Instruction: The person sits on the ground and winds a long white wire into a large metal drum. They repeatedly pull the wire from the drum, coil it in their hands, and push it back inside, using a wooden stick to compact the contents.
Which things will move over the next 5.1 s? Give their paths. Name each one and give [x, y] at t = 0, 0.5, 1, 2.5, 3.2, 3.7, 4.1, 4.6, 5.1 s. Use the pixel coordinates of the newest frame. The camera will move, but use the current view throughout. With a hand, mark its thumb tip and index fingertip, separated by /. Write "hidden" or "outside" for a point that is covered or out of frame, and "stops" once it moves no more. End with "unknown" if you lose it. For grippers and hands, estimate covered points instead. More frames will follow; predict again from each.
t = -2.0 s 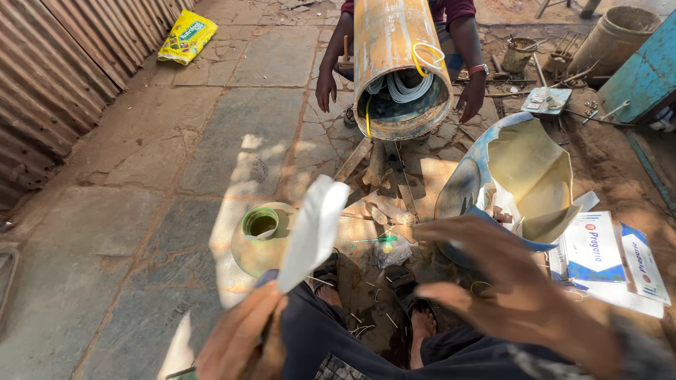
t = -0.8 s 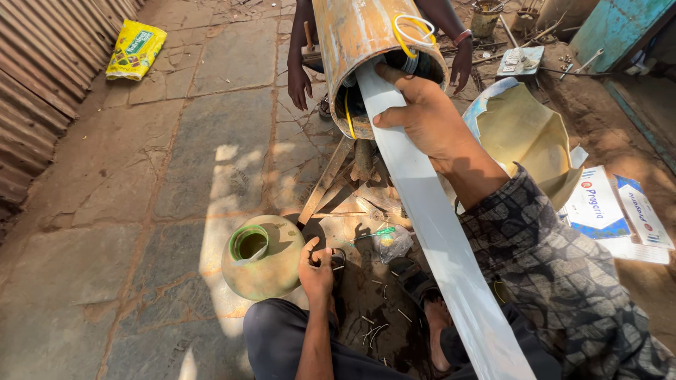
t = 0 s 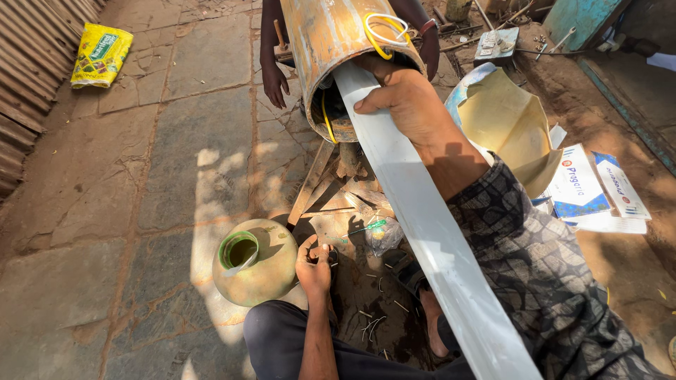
long white plastic strip: [428, 216] [431, 215] [440, 215] [438, 215] [388, 225] [351, 161] [340, 130] [346, 86] hidden
left hand: [325, 246]/[317, 237] [327, 244]/[319, 235] [329, 244]/[319, 235] [329, 243]/[321, 235] [327, 245]/[322, 237] [330, 250]/[328, 241] [331, 247]/[328, 238] [334, 245]/[330, 238] [336, 251]/[333, 245]
right hand: [362, 107]/[346, 72] [364, 101]/[353, 79] [366, 100]/[361, 97] [363, 103]/[352, 90] [342, 131]/[353, 107] [344, 103]/[355, 94] [363, 160]/[355, 131] [356, 125]/[343, 98] [347, 95]/[329, 73]

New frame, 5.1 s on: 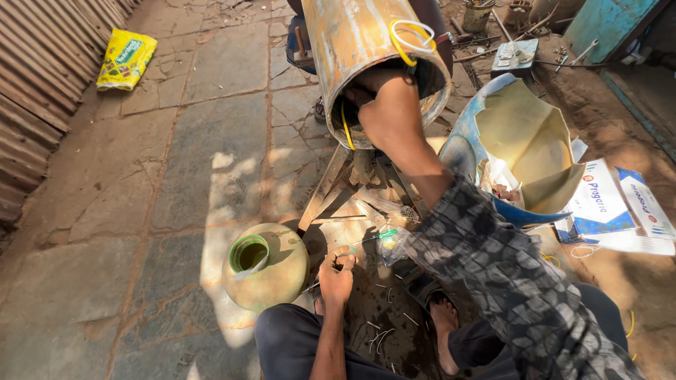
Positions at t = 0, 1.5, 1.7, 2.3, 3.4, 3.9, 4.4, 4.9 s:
long white plastic strip: [251, 270] [282, 272] [291, 295] [406, 264] [379, 241] [397, 240] [395, 233] [398, 234]
left hand: [350, 256]/[347, 250] [324, 299]/[321, 292] [345, 320]/[331, 301] [408, 254]/[384, 237] [382, 139]/[363, 102] [393, 125]/[366, 103] [399, 108]/[394, 121] [389, 105]/[390, 115]
right hand: [365, 104]/[349, 83] [352, 308]/[346, 283] [356, 315]/[353, 303] [423, 310]/[422, 279] [409, 322]/[419, 290] [406, 324]/[415, 292] [408, 319]/[417, 289] [410, 318]/[418, 289]

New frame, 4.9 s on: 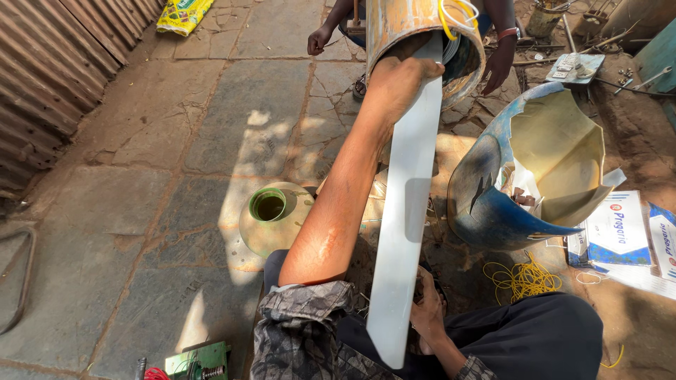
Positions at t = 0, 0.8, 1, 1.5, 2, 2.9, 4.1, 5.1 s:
long white plastic strip: [409, 201] [413, 206] [415, 207] [423, 190] [456, 149] [481, 67] [417, 56] [417, 56]
large rusty metal drum: [423, 30] [423, 30] [423, 30] [423, 30] [423, 30] [423, 30] outside outside
left hand: [432, 64]/[430, 77] [429, 63]/[438, 68] [435, 61]/[444, 66] [443, 38]/[453, 44] [445, 69]/[439, 65] [407, 66]/[388, 42] outside [479, 3]/[476, 11]
right hand: [400, 291]/[415, 267] [408, 289]/[411, 272] [401, 291]/[408, 272] [416, 224]/[446, 173] [443, 114]/[439, 52] [463, 125]/[470, 117] [417, 278]/[425, 262] [359, 88]/[362, 58]

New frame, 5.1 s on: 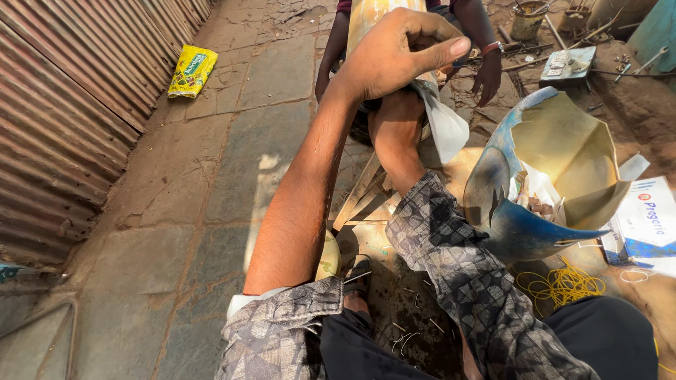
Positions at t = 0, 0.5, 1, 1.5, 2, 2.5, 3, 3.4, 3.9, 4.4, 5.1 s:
large rusty metal drum: [387, 37] [392, 33] [394, 33] [391, 19] [420, 35] [416, 41] [412, 47] [412, 56] [424, 60] [420, 56] [413, 45]
short dark wooden stick: hidden hidden hidden hidden [563, 199] [476, 55] [483, 55] [463, 85] hidden hidden [457, 83]
left hand: [463, 52]/[461, 55] [475, 53]/[465, 51] [454, 56]/outside [299, 62]/outside outside/[521, 9] unknown
right hand: [367, 127]/[364, 100] [373, 156]/[366, 129] [390, 194]/[377, 166] outside [540, 183]/[538, 174] [448, 79]/[454, 82] [457, 81]/[460, 84] [466, 81]/[496, 102] [474, 79]/[486, 102] [474, 73]/[464, 33] [449, 74]/[499, 40]

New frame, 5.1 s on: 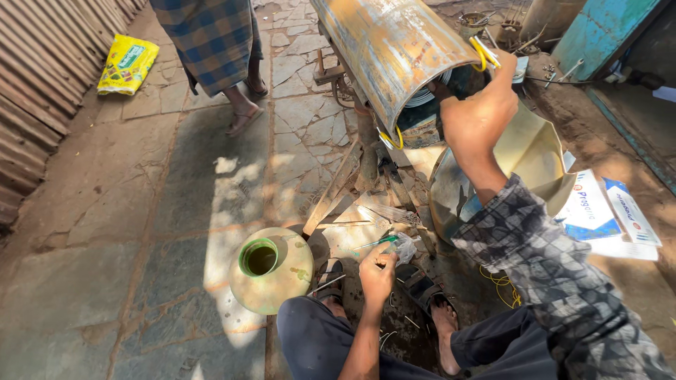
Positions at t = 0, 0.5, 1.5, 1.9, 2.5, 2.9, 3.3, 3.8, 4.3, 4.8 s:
large rusty metal drum: [399, 53] [397, 59] hidden hidden hidden hidden [366, 44] stops
thick white wire coil bundle: hidden hidden outside outside outside outside [359, 330] [530, 322] [505, 308] [495, 315]
left hand: [394, 253]/[388, 242] [392, 259]/[388, 249] outside outside outside outside [419, 378]/[349, 375] [459, 276]/[450, 278] [399, 259]/[406, 282] [385, 265]/[393, 286]
right hand: [433, 84]/[484, 52] [440, 83]/[476, 59] [416, 266]/[422, 251] [395, 267]/[395, 253] [393, 269]/[395, 253] [397, 261]/[406, 248] [412, 355]/[397, 274] [465, 368]/[465, 362] [468, 327]/[460, 324] outside

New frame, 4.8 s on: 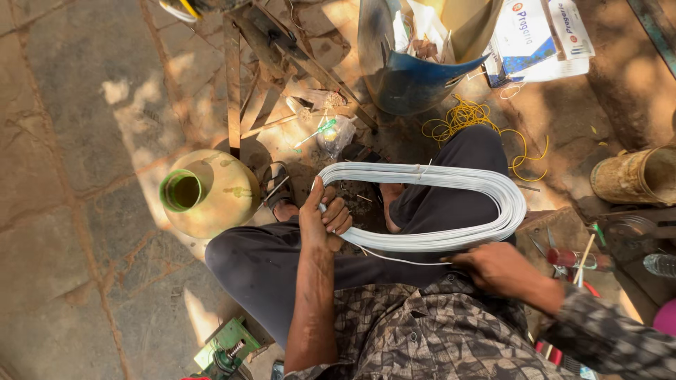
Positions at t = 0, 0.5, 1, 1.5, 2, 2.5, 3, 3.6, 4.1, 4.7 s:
thick white wire coil bundle: [420, 207] [417, 216] [349, 131] [307, 5] [335, 58] [294, 55] stops
thin white wire loop: hidden hidden hidden hidden [333, 53] [491, 147] [460, 188] [424, 205] [439, 205] [423, 193]
left hand: [310, 183]/[322, 203] [329, 217]/[340, 239] [360, 92]/[354, 88] outside outside/[302, 15] [333, 145]/[352, 162] [370, 173]/[378, 178] [329, 181]/[340, 204] [337, 176]/[351, 200] [349, 209]/[382, 202]
right hand: [470, 269]/[451, 258] [416, 180]/[408, 163] [344, 96]/[344, 85] outside [347, 46]/[343, 33] [609, 143]/[586, 153] [553, 186]/[532, 192] [399, 247]/[392, 232] [391, 244]/[393, 233] [402, 221]/[395, 218]

